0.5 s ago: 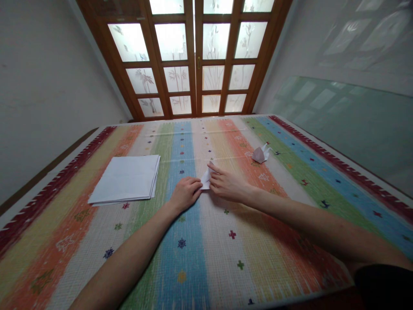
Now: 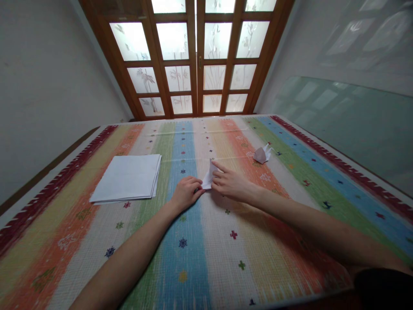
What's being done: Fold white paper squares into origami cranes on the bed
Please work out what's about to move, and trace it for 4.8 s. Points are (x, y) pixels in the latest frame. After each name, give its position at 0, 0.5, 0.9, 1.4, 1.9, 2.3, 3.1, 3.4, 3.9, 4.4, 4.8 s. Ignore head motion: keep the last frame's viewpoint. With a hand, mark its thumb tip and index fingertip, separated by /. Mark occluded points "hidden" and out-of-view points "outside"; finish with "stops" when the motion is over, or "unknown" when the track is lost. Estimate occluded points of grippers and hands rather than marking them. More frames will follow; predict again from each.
partly folded white origami paper: (208, 177) (209, 178) (212, 178) (212, 181) (207, 205) (206, 208) (206, 213) (206, 214) (204, 218) (203, 217) (201, 212)
left hand: (204, 191)/(202, 193) (205, 188)/(201, 191) (204, 189)/(208, 190) (203, 186)/(206, 179) (203, 177)/(203, 184) (203, 178)/(209, 180) (204, 179)/(209, 180) (205, 181)/(209, 180) (200, 179)/(205, 183) (196, 177)/(198, 184) (190, 173)/(198, 178)
right hand: (214, 186)/(216, 187) (211, 180)/(212, 183) (213, 182)/(207, 179) (217, 172)/(215, 174) (209, 181)/(209, 186) (208, 178)/(209, 181) (205, 180)/(205, 183) (204, 182)/(206, 186) (203, 189)/(204, 193) (202, 192)/(204, 196) (204, 191)/(206, 197)

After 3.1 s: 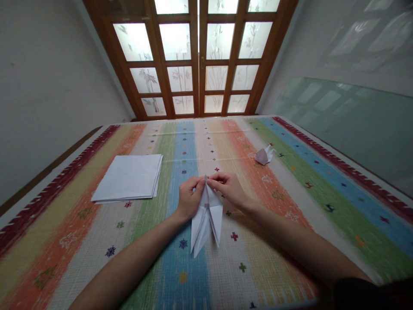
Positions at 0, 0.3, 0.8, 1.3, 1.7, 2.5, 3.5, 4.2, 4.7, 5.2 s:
partly folded white origami paper: (207, 214) (207, 215) (205, 219) (204, 218) (202, 212) (201, 210) (199, 213) (204, 196) (207, 198) (207, 199)
left hand: (205, 180)/(211, 181) (206, 182)/(210, 181) (202, 180)/(206, 184) (198, 178)/(200, 185) (191, 173)/(199, 178) (199, 175)/(199, 179) (196, 176)/(197, 179) (198, 176)/(199, 176) (198, 191)/(201, 193) (204, 201)/(199, 197)
right hand: (207, 181)/(207, 184) (206, 183)/(207, 187) (204, 190)/(206, 193) (203, 193)/(205, 197) (205, 192)/(207, 198) (206, 192)/(207, 195) (202, 192)/(205, 198) (212, 185)/(213, 189) (215, 191)/(214, 193) (219, 200)/(213, 204)

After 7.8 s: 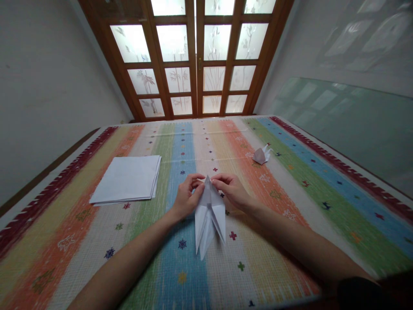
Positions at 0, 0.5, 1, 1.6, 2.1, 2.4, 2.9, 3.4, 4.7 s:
partly folded white origami paper: (210, 213) (211, 216) (215, 220) (208, 224) (207, 220) (206, 220) (203, 217) (205, 218) (201, 213)
left hand: (206, 185)/(205, 179) (206, 184)/(206, 188) (207, 185)/(206, 189) (199, 182)/(200, 184) (195, 177)/(194, 182) (198, 178)/(198, 183) (193, 175)/(197, 180) (201, 179)/(201, 184) (194, 174)/(189, 183)
right hand: (211, 182)/(210, 185) (209, 183)/(209, 186) (207, 184)/(209, 187) (203, 192)/(207, 196) (202, 194)/(206, 199) (202, 193)/(208, 199) (204, 195)/(212, 201) (205, 192)/(209, 199) (215, 196)/(208, 190)

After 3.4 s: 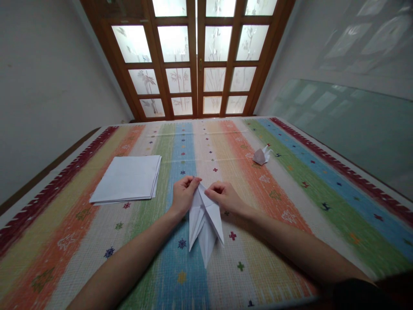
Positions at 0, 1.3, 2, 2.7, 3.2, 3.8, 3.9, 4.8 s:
partly folded white origami paper: (205, 218) (201, 212) (202, 209) (212, 185) (205, 184) (204, 187) (206, 190) (198, 209)
left hand: (200, 179)/(201, 184) (194, 174)/(189, 183) (187, 171)/(196, 173) (195, 193)/(202, 176) (197, 180)/(191, 178) (204, 185)/(202, 182) (205, 185)/(202, 188) (193, 176)/(193, 183)
right hand: (205, 192)/(209, 199) (214, 196)/(207, 190) (209, 195)/(210, 195) (216, 179)/(219, 174) (217, 184)/(215, 177) (209, 189)/(210, 181) (208, 189)/(209, 186) (201, 210)/(206, 210)

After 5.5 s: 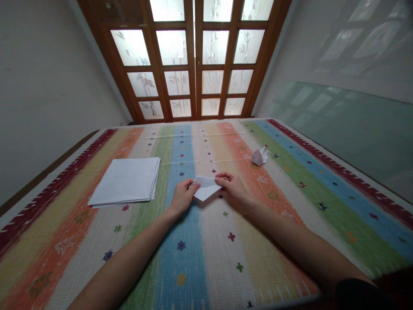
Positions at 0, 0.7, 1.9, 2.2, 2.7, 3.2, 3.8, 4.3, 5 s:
left hand: (200, 183)/(198, 188) (205, 198)/(202, 182) (197, 192)/(200, 192) (198, 193)/(201, 193) (197, 190)/(196, 192) (197, 189)/(194, 190) (197, 188)/(196, 186) (194, 185)/(199, 184) (199, 192)/(199, 193)
right hand: (214, 180)/(216, 179) (216, 180)/(215, 181) (218, 187)/(211, 182) (216, 192)/(211, 192) (211, 186)/(214, 190) (211, 186)/(215, 188) (214, 188)/(214, 189) (219, 182)/(213, 182) (214, 187)/(212, 187)

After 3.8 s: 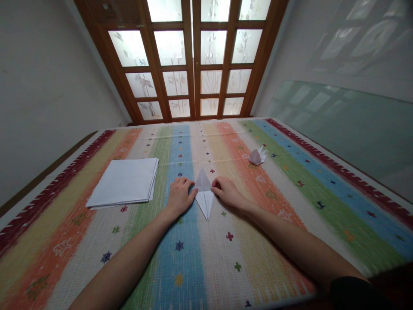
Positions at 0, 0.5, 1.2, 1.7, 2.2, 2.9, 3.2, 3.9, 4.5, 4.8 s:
left hand: (196, 189)/(194, 186) (193, 185)/(197, 184) (197, 192)/(198, 193) (195, 189)/(194, 184) (193, 188)/(194, 189) (194, 191)/(194, 193) (195, 188)/(194, 190) (194, 190)/(193, 194) stops

